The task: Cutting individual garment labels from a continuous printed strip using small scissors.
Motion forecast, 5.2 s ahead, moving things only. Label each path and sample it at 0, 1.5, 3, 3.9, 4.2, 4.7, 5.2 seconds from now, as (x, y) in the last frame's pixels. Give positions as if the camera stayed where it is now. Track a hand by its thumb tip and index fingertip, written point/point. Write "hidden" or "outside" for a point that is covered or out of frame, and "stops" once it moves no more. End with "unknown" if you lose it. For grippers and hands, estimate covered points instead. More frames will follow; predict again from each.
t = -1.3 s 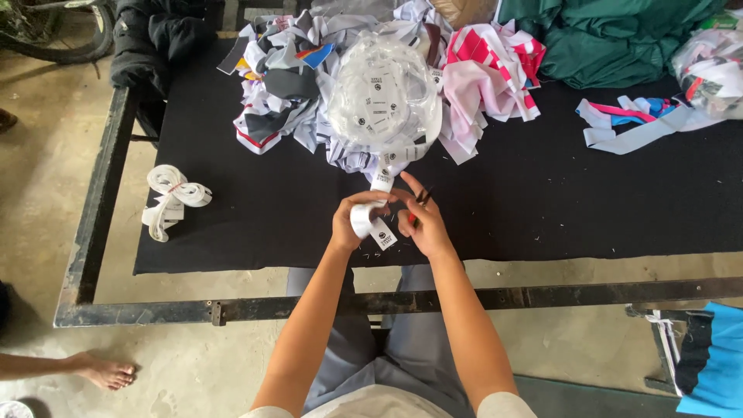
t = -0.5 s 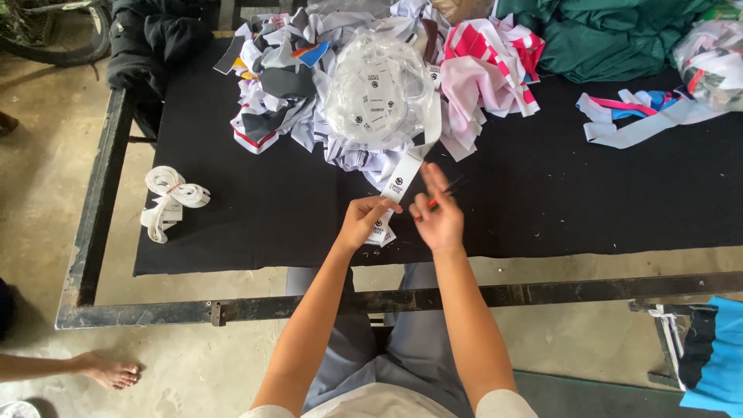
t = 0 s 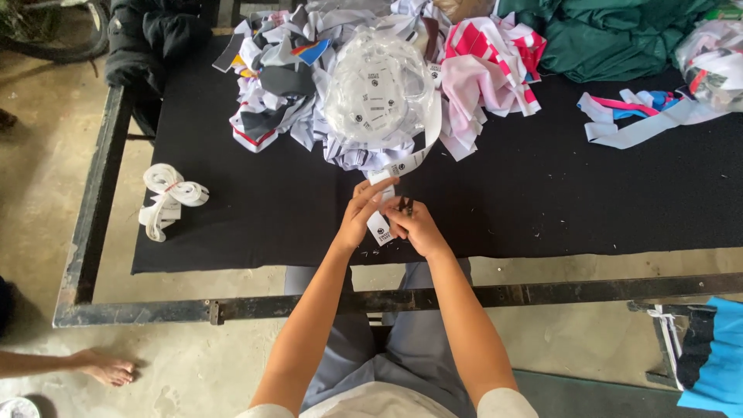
white printed label strip: (389, 176) (414, 161) (429, 181) (439, 186) (431, 184) (426, 176) (431, 161)
small red-handled scissors: (405, 207) (488, 142) (477, 197) (402, 216) (427, 205) (452, 198) (467, 197)
left hand: (380, 194)/(394, 179) (389, 197)/(389, 206) (382, 194)/(374, 169) (383, 195)/(377, 165) (383, 195)/(379, 182) (372, 185)/(363, 178) (359, 180)/(354, 181)
right hand: (386, 212)/(382, 207) (481, 135)/(480, 102) (464, 183)/(477, 160) (381, 216)/(381, 184) (407, 198)/(414, 169) (432, 189)/(447, 163) (455, 185)/(472, 168)

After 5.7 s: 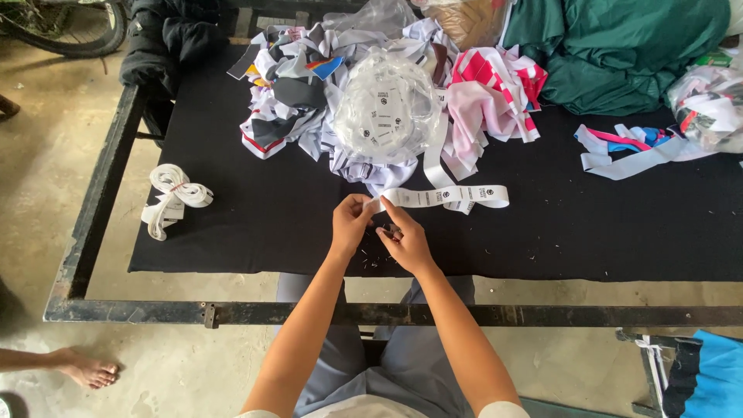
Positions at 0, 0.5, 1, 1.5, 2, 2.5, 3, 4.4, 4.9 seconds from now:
small red-handled scissors: (394, 232) (412, 224) (420, 220) (445, 212) (411, 223) (406, 225) (454, 213) (419, 224) (413, 227)
left hand: (376, 203)/(372, 202) (381, 202)/(375, 202) (377, 201)/(373, 201) (373, 197)/(371, 198) (369, 196)/(366, 197) (379, 200)/(376, 200) (371, 197)/(368, 198) (370, 199)/(368, 198) (387, 209)/(383, 192)
right hand: (379, 230)/(380, 199) (396, 220)/(404, 191) (401, 215)/(412, 184) (430, 204)/(452, 180) (400, 215)/(408, 184) (393, 220)/(396, 193) (443, 206)/(465, 182) (405, 215)/(413, 188) (394, 220)/(391, 200)

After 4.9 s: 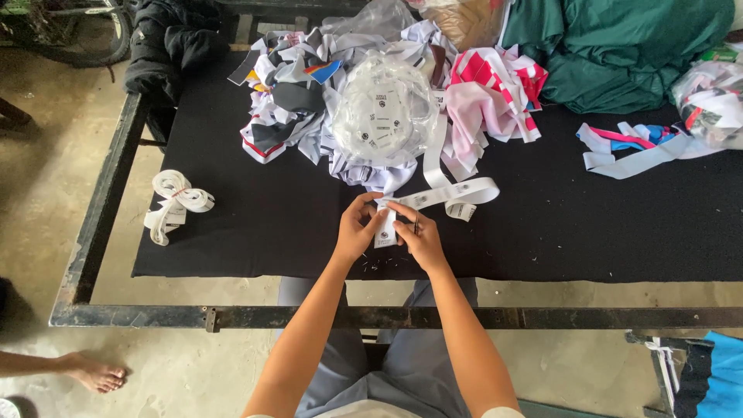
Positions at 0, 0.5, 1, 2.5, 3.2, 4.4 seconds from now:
small red-handled scissors: (412, 229) (429, 235) (412, 225) (467, 216) (408, 213) (401, 216)
left hand: (385, 212)/(381, 195) (391, 229)/(394, 206) (378, 215)/(379, 188) (354, 199)/(350, 191) (377, 207)/(373, 188) (392, 225)/(390, 200)
right hand: (392, 222)/(389, 203) (426, 207)/(425, 187) (393, 223)/(392, 195) (456, 204)/(477, 194) (408, 217)/(404, 205) (407, 210)/(410, 222)

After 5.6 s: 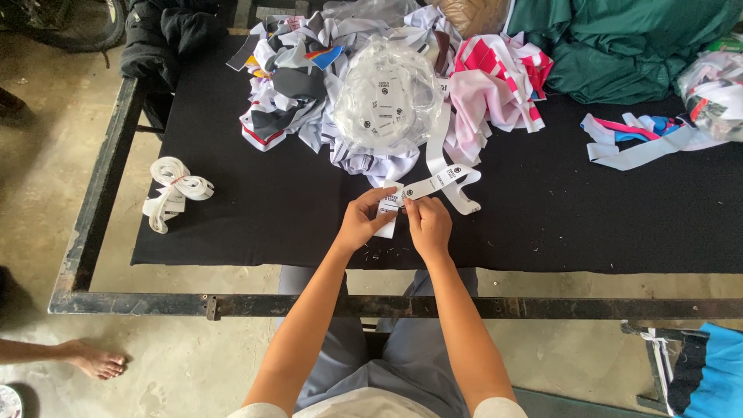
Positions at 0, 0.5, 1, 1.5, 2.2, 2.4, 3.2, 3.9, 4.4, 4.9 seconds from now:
small red-handled scissors: (402, 206) (402, 206) (401, 206) (400, 207) (404, 204) (413, 204) (424, 210) (430, 212) (428, 208) (434, 206)
single white garment label: hidden hidden hidden hidden hidden hidden (385, 216) (397, 201) (398, 204) (397, 197)
left hand: (394, 216)/(394, 191) (393, 217)/(393, 191) (395, 218)/(395, 191) (397, 218)/(397, 192) (394, 215)/(391, 186) (393, 215)/(389, 184) (395, 215)/(384, 186) (390, 209)/(386, 205) (393, 210)/(390, 206) (378, 197)/(375, 196)
right hand: (406, 199)/(408, 215) (406, 198)/(408, 214) (406, 199)/(408, 215) (403, 200)/(407, 214) (412, 197)/(409, 212) (420, 196)/(412, 207) (402, 209)/(402, 206) (411, 203)/(415, 193) (414, 200)/(417, 200) (418, 200)/(423, 200)

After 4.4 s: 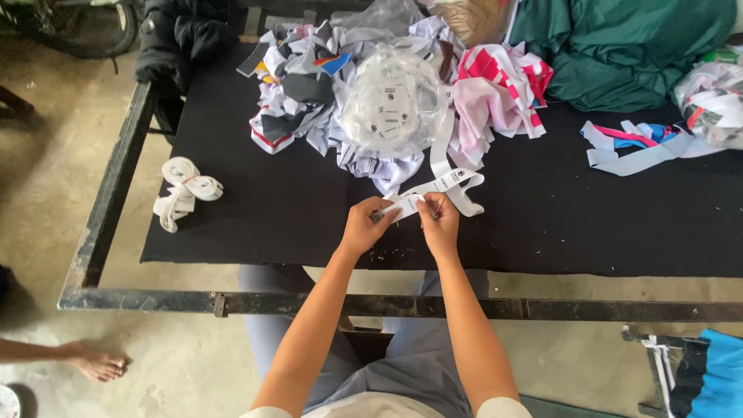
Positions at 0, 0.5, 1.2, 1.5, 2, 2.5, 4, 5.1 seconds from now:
white printed label strip: (439, 185) (441, 184) (441, 184) (441, 184) (441, 184) (426, 191) (414, 195) (430, 191)
small red-handled scissors: (433, 210) (440, 209) (448, 205) (453, 205) (466, 203) (490, 203) (444, 173) (419, 227)
single white garment label: (404, 206) (404, 199) (399, 200) (402, 201) (405, 203) (435, 173) (392, 111) (392, 111)
left hand: (399, 211)/(397, 207) (385, 198)/(382, 197) (377, 194)/(376, 190) (382, 195)/(381, 189) (381, 199)/(383, 189) (384, 202)/(389, 197) (394, 202)/(398, 196) (383, 220)/(376, 188)
right hand: (419, 202)/(422, 202) (423, 202)/(428, 202) (421, 206)/(420, 203) (424, 205)/(424, 201) (431, 204)/(432, 199) (459, 190)/(461, 185) (423, 162)/(418, 154) (401, 220)/(392, 205)

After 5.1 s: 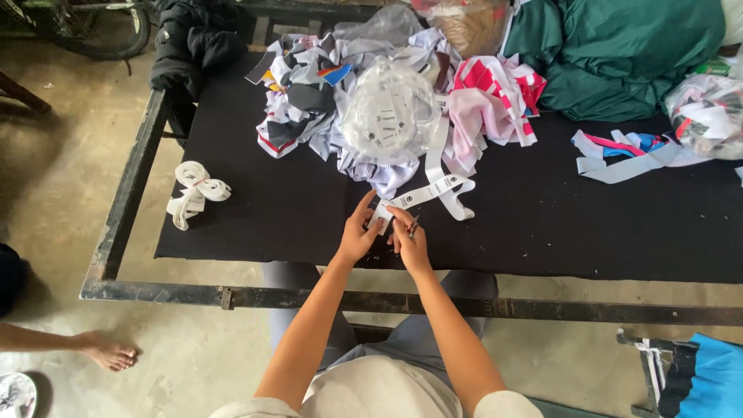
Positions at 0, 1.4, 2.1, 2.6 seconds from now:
small red-handled scissors: (412, 228) (414, 227) (415, 229) (432, 222)
right hand: (396, 220)/(388, 207) (395, 222)/(388, 206) (394, 225)/(391, 202) (409, 212)/(408, 187)

